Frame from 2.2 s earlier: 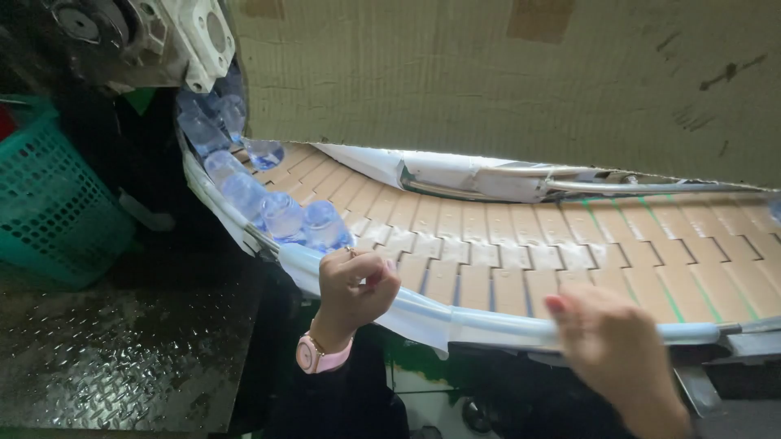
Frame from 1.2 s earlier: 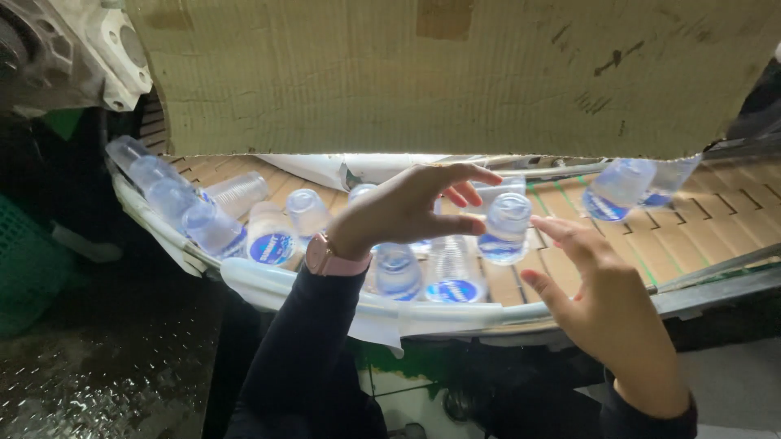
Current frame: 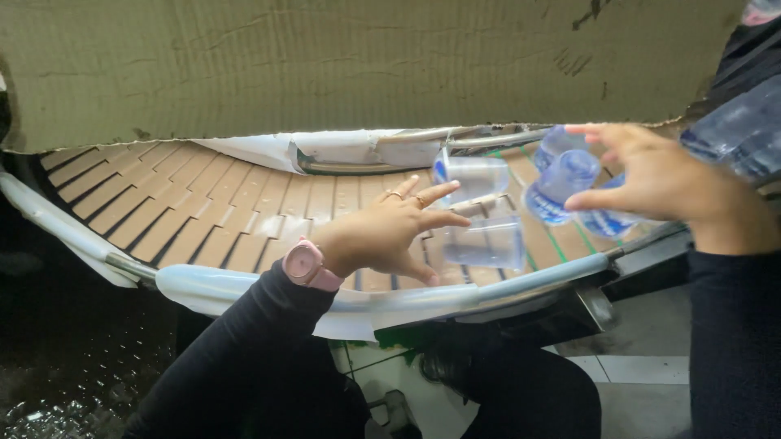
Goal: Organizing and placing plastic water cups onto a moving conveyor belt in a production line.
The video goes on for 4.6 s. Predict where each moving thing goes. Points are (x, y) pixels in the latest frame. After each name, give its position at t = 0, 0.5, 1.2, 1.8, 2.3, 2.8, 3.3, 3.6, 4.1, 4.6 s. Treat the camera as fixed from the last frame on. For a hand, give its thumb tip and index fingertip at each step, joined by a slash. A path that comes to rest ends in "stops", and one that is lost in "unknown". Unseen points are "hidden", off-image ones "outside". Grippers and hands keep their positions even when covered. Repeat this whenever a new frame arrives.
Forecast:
clear plastic water cup: (473, 177) (467, 163) (495, 154) (660, 154) hidden hidden hidden hidden hidden hidden
clear plastic water cup: (484, 244) (484, 244) (447, 222) (607, 167) hidden hidden hidden hidden hidden hidden
clear plastic water cup: hidden hidden (175, 260) (427, 252) (558, 153) hidden hidden hidden hidden hidden
clear plastic water cup: hidden hidden (82, 233) (361, 259) (480, 158) (567, 152) hidden hidden hidden hidden
clear plastic water cup: hidden hidden hidden hidden hidden (173, 258) (173, 258) (454, 247) (521, 159) (521, 159)
clear plastic water cup: hidden hidden hidden hidden hidden (86, 251) (86, 251) (387, 276) (327, 243) (391, 189)
left hand: (436, 286)/(469, 227) (428, 244)/(431, 150) (427, 247)/(434, 224) (366, 287)/(368, 213) (482, 198)/(482, 125) (360, 275)/(350, 190) (452, 221)/(421, 132) (421, 289)/(425, 238) (329, 259)/(377, 140) (374, 277)/(365, 255)
right hand: (569, 211)/(567, 129) (467, 210)/(443, 175) (450, 178)/(465, 141) (435, 275)/(416, 219) (571, 166)/(613, 131) (495, 285)/(478, 200) (502, 189)/(515, 128) (436, 248)/(459, 207) (447, 231)/(460, 166) (447, 233)/(458, 212)

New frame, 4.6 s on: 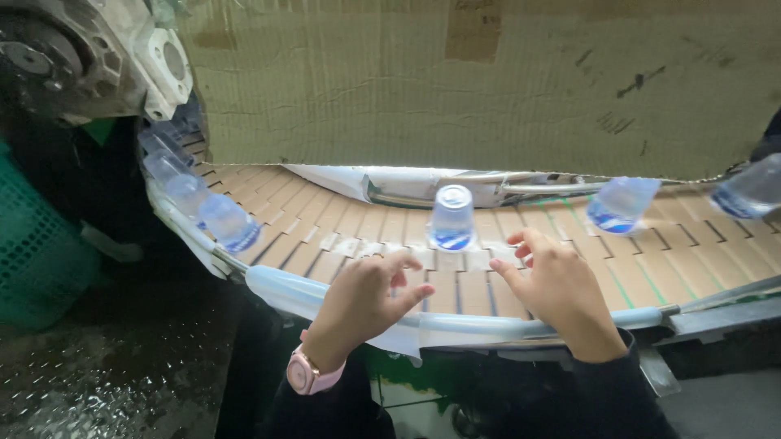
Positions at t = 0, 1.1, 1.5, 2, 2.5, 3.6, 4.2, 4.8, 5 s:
clear plastic water cup: hidden (544, 287) (734, 187) hidden hidden hidden hidden hidden hidden
clear plastic water cup: hidden hidden hidden (577, 254) (610, 226) hidden hidden hidden hidden
clear plastic water cup: hidden hidden hidden (395, 273) (499, 245) (568, 231) (723, 202) hidden hidden
clear plastic water cup: hidden hidden hidden (315, 243) (315, 243) (456, 218) (655, 209) hidden hidden
clear plastic water cup: hidden hidden hidden hidden hidden (233, 229) (457, 285) (715, 187) hidden
clear plastic water cup: hidden hidden hidden hidden hidden (197, 201) (397, 273) (651, 197) hidden
left hand: (428, 290)/(422, 271) (519, 251)/(540, 191) (513, 238)/(532, 190) (484, 284)/(504, 212) (489, 263)/(512, 226) (443, 227)/(475, 206) (394, 271)/(410, 256) (524, 236)/(539, 195) (525, 227)/(536, 189)
right hand: (497, 264)/(510, 248) (553, 301)/(537, 237) (745, 217)/outside (571, 272)/(595, 253) (539, 251)/(560, 205) (577, 226)/(565, 211) (448, 290)/(433, 266) (553, 266)/(535, 238) (633, 218)/(664, 189)

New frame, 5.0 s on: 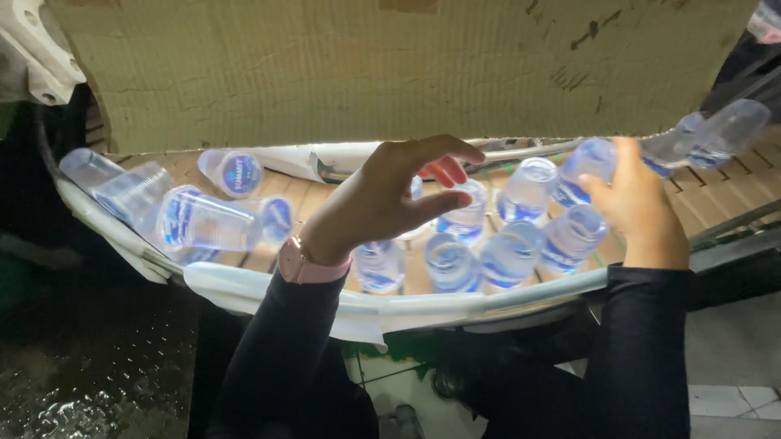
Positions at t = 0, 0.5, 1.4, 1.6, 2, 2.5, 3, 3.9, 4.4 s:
clear plastic water cup: hidden (422, 195) (541, 178) (632, 154) hidden hidden hidden hidden hidden
clear plastic water cup: hidden (377, 250) (464, 230) (442, 202) (552, 168) (552, 168) hidden hidden hidden
clear plastic water cup: hidden (220, 240) (220, 240) (220, 240) (484, 251) (518, 174) (662, 147) hidden hidden
clear plastic water cup: hidden hidden hidden (381, 268) (443, 263) (451, 188) (521, 169) hidden hidden
clear plastic water cup: hidden hidden hidden hidden hidden hidden hidden (251, 241) (413, 221)
left hand: (471, 204)/(480, 161) (436, 214)/(444, 172) (437, 233)/(455, 195) (450, 198)/(481, 160) (472, 281)/(474, 217) (466, 212)/(484, 135) (382, 174)/(360, 158) (403, 191)/(396, 182) (418, 268)/(438, 202)
right hand: (586, 178)/(615, 145) (529, 232)/(554, 180) (549, 181)/(554, 141) (545, 182)/(550, 151) (467, 247)/(472, 212) (525, 180)/(539, 145) (520, 214)/(537, 193) (707, 181)/(689, 140) (697, 163)/(680, 147)

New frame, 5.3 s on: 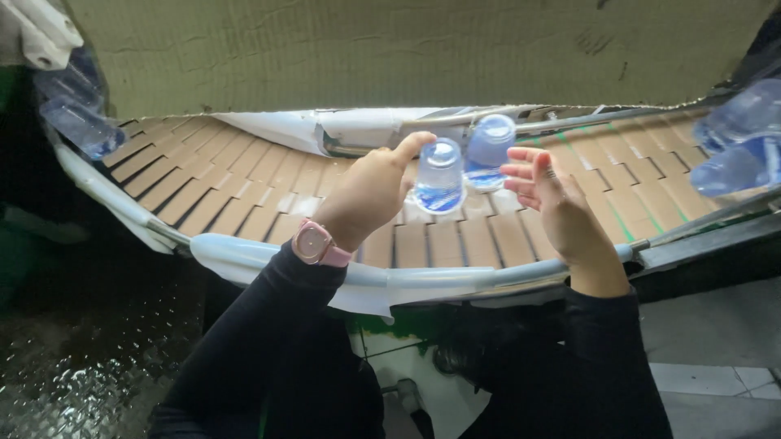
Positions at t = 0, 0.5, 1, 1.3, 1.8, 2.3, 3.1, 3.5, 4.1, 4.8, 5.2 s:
clear plastic water cup: (439, 176) (572, 146) hidden hidden hidden hidden hidden hidden hidden hidden hidden
clear plastic water cup: hidden (167, 224) (447, 240) (606, 132) hidden hidden hidden hidden hidden hidden hidden
clear plastic water cup: hidden (92, 199) (371, 198) (498, 150) hidden hidden hidden hidden hidden hidden hidden
clear plastic water cup: hidden hidden hidden hidden hidden (346, 231) (605, 214) (553, 168) (612, 154) hidden hidden
clear plastic water cup: hidden hidden hidden hidden hidden (267, 198) (333, 195) (395, 154) (395, 154) hidden hidden
clear plastic water cup: hidden hidden hidden hidden hidden hidden hidden hidden hidden (530, 165) (702, 120)
clear plastic water cup: hidden hidden hidden hidden hidden hidden hidden hidden hidden (455, 182) (624, 134)
left hand: (410, 184)/(431, 138) (383, 189)/(382, 144) (361, 199)/(393, 164) (473, 197)/(493, 130) (390, 235)/(399, 158) (377, 241)/(374, 184) (323, 185)/(358, 161) (358, 175)/(377, 131) (325, 184)/(314, 143) (444, 190)/(464, 134) (449, 233)/(446, 161)
right hand: (549, 151)/(514, 147) (495, 184)/(488, 162) (432, 247)/(417, 219) (560, 190)/(552, 182) (643, 218)/(602, 187) (542, 242)/(520, 221) (604, 230)/(596, 210) (583, 156)/(592, 157) (622, 173)/(642, 139) (549, 181)/(541, 118) (590, 215)/(565, 199)

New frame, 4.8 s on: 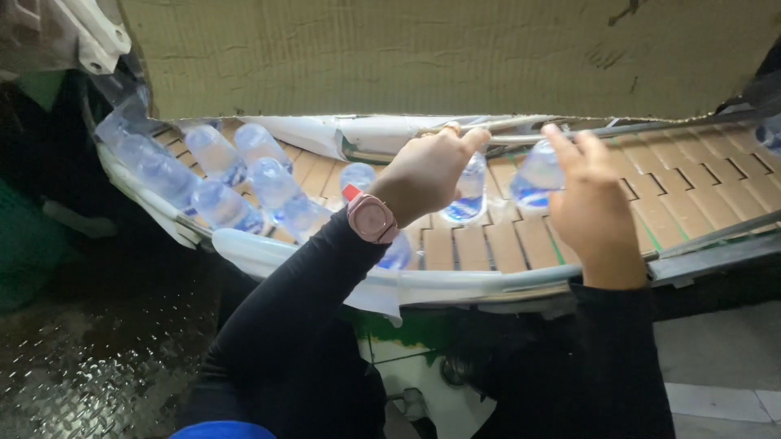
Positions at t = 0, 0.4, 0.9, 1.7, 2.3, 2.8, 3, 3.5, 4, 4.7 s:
clear plastic water cup: (538, 174) (705, 134) hidden hidden hidden hidden hidden hidden hidden hidden
clear plastic water cup: (465, 189) (630, 146) hidden hidden hidden hidden hidden hidden hidden hidden
clear plastic water cup: hidden hidden hidden (385, 220) (513, 157) (513, 157) hidden hidden hidden hidden
clear plastic water cup: hidden hidden hidden hidden (475, 202) (469, 164) (469, 164) (469, 164) hidden hidden
clear plastic water cup: hidden hidden hidden hidden hidden (242, 220) (242, 220) (580, 148) outside hidden
clear plastic water cup: hidden hidden hidden hidden hidden hidden hidden (498, 175) (698, 133) hidden
left hand: (454, 196)/(474, 142) (456, 233)/(455, 166) (380, 235)/(366, 192) (402, 241)/(401, 205) (445, 195)/(466, 178) (447, 217)/(440, 127) (285, 208)/(303, 159) (470, 164)/(529, 152) (470, 210)/(499, 152) (422, 246)/(436, 189)
right hand: (556, 190)/(549, 129) (595, 223)/(572, 208) (583, 253)/(563, 248) (575, 209)/(632, 173) (499, 223)/(492, 193) (512, 202)/(516, 163) (485, 229)/(487, 181) (591, 183)/(562, 138) (632, 208)/(603, 204) (549, 227)/(571, 151)

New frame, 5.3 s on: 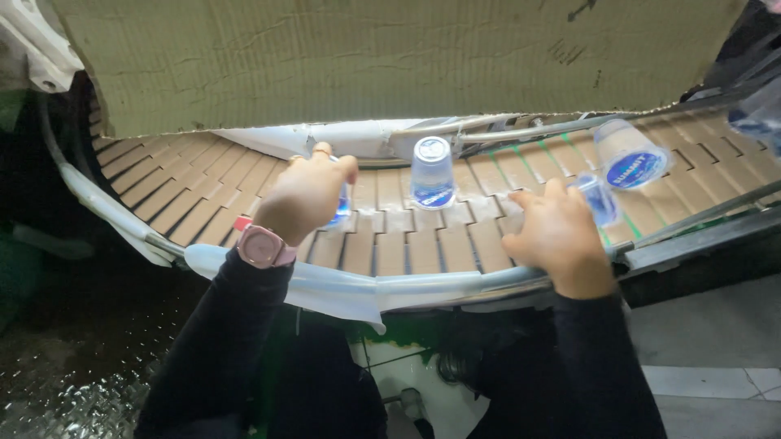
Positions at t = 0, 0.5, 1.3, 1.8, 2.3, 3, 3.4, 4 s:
clear plastic water cup: (332, 201) (397, 173) hidden hidden hidden hidden hidden hidden
clear plastic water cup: hidden hidden (389, 219) (623, 172) hidden hidden hidden hidden
clear plastic water cup: hidden hidden hidden hidden hidden hidden (493, 223) (468, 213)
left hand: (335, 201)/(345, 184) (365, 253)/(357, 249) (373, 246)/(355, 159) (382, 231)/(401, 215) (445, 221)/(453, 155) (395, 274)/(406, 213) (403, 271)/(403, 237) (386, 237)/(376, 185)
right hand: (508, 233)/(510, 198) (478, 219)/(486, 194) (480, 217)/(485, 191) (428, 264)/(411, 254) (540, 242)/(528, 247) (647, 195)/(680, 152) (594, 190)/(612, 142) (465, 221)/(494, 191)

